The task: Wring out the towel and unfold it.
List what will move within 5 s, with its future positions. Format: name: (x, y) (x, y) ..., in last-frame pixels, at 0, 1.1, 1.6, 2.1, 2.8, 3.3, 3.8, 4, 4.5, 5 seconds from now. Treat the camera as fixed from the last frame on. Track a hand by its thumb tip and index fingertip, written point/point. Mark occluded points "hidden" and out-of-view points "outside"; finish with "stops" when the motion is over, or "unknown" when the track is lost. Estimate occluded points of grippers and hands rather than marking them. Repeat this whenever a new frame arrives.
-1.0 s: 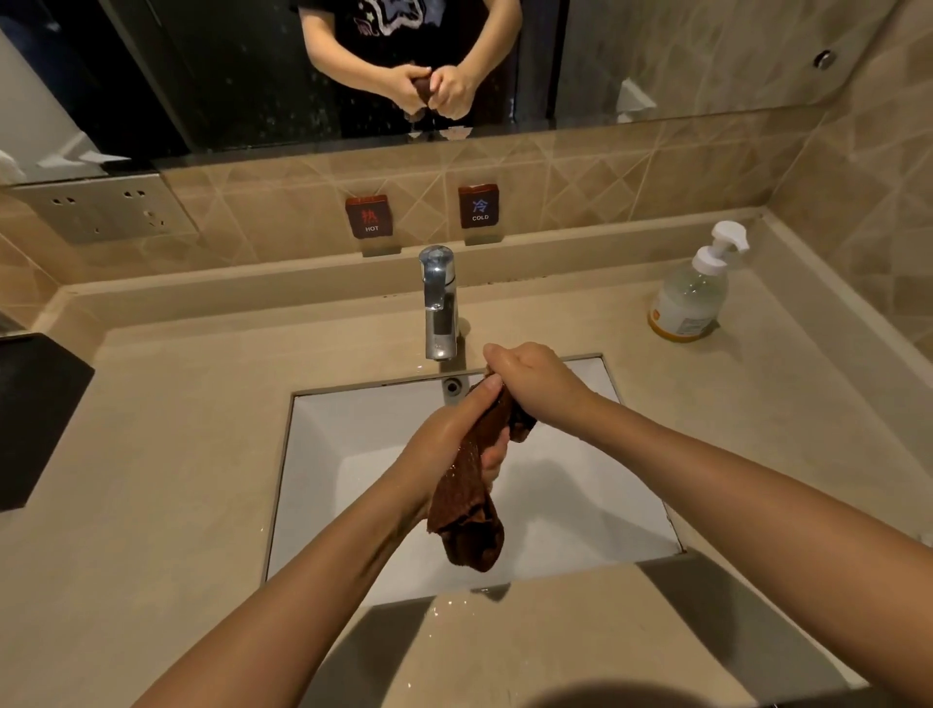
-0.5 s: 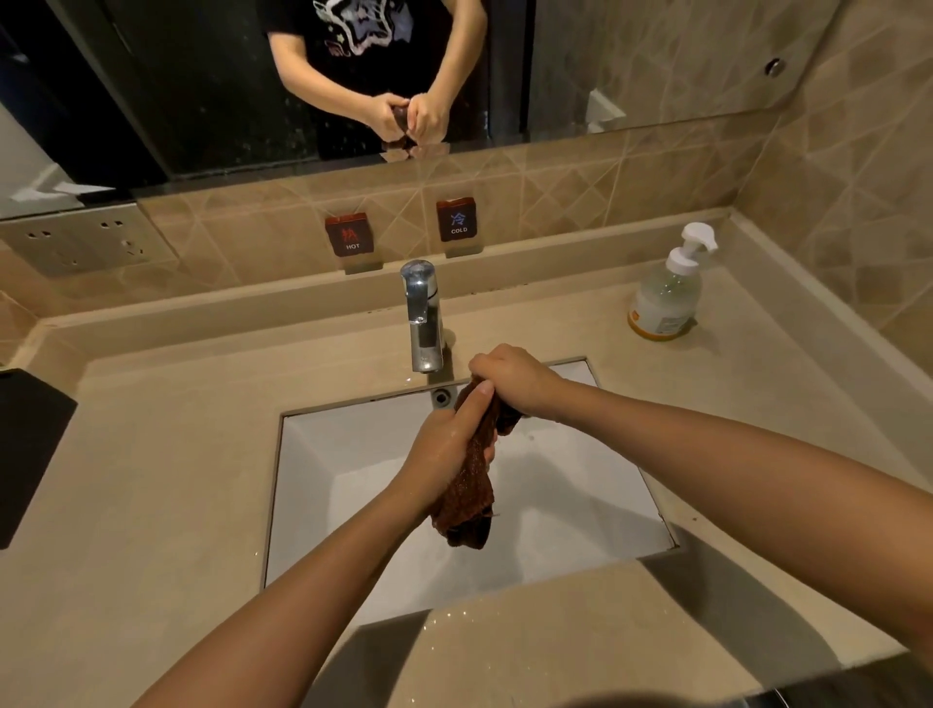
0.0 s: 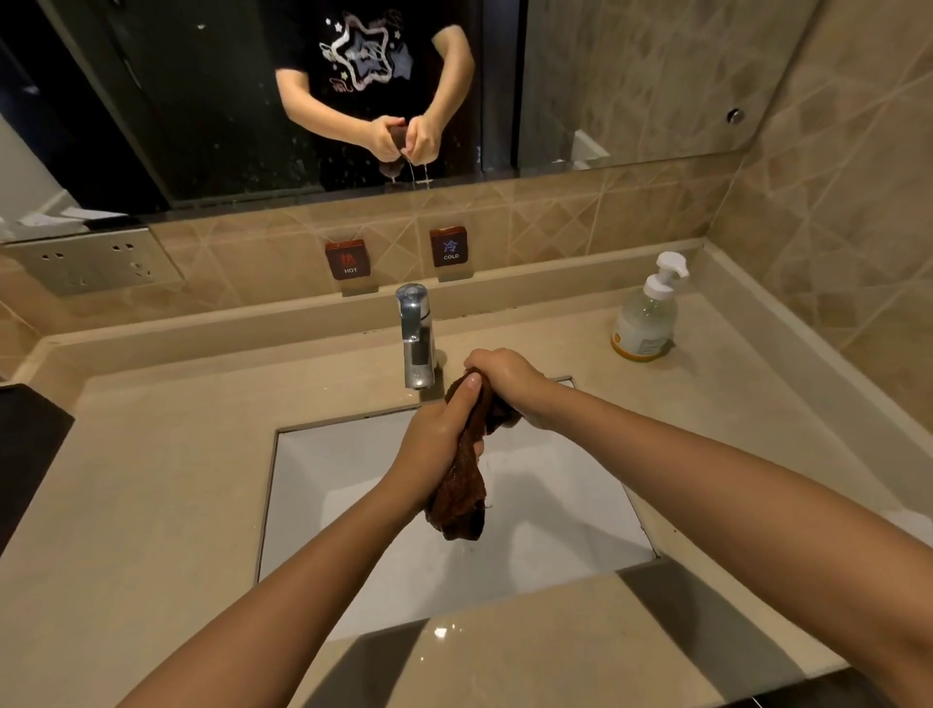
brown towel: (466, 455) (431, 396) (417, 419) (419, 409) (422, 424) (425, 403) (433, 383) (445, 397) (466, 394) (496, 393)
left hand: (476, 374)/(487, 435) (461, 377)/(465, 366) (402, 372)/(426, 397) (434, 374)/(438, 390) (428, 392)/(417, 400) (430, 368)/(432, 379) (461, 366)/(441, 385) (468, 380)/(448, 396) (482, 371)/(463, 389) (519, 356)/(514, 363)
right hand: (467, 362)/(471, 390) (468, 393)/(463, 422) (445, 451)/(454, 394) (482, 388)/(476, 413) (456, 407)/(452, 450) (458, 390)/(460, 361) (499, 383)/(473, 420) (503, 400)/(480, 439) (512, 392)/(506, 437) (567, 377)/(539, 394)

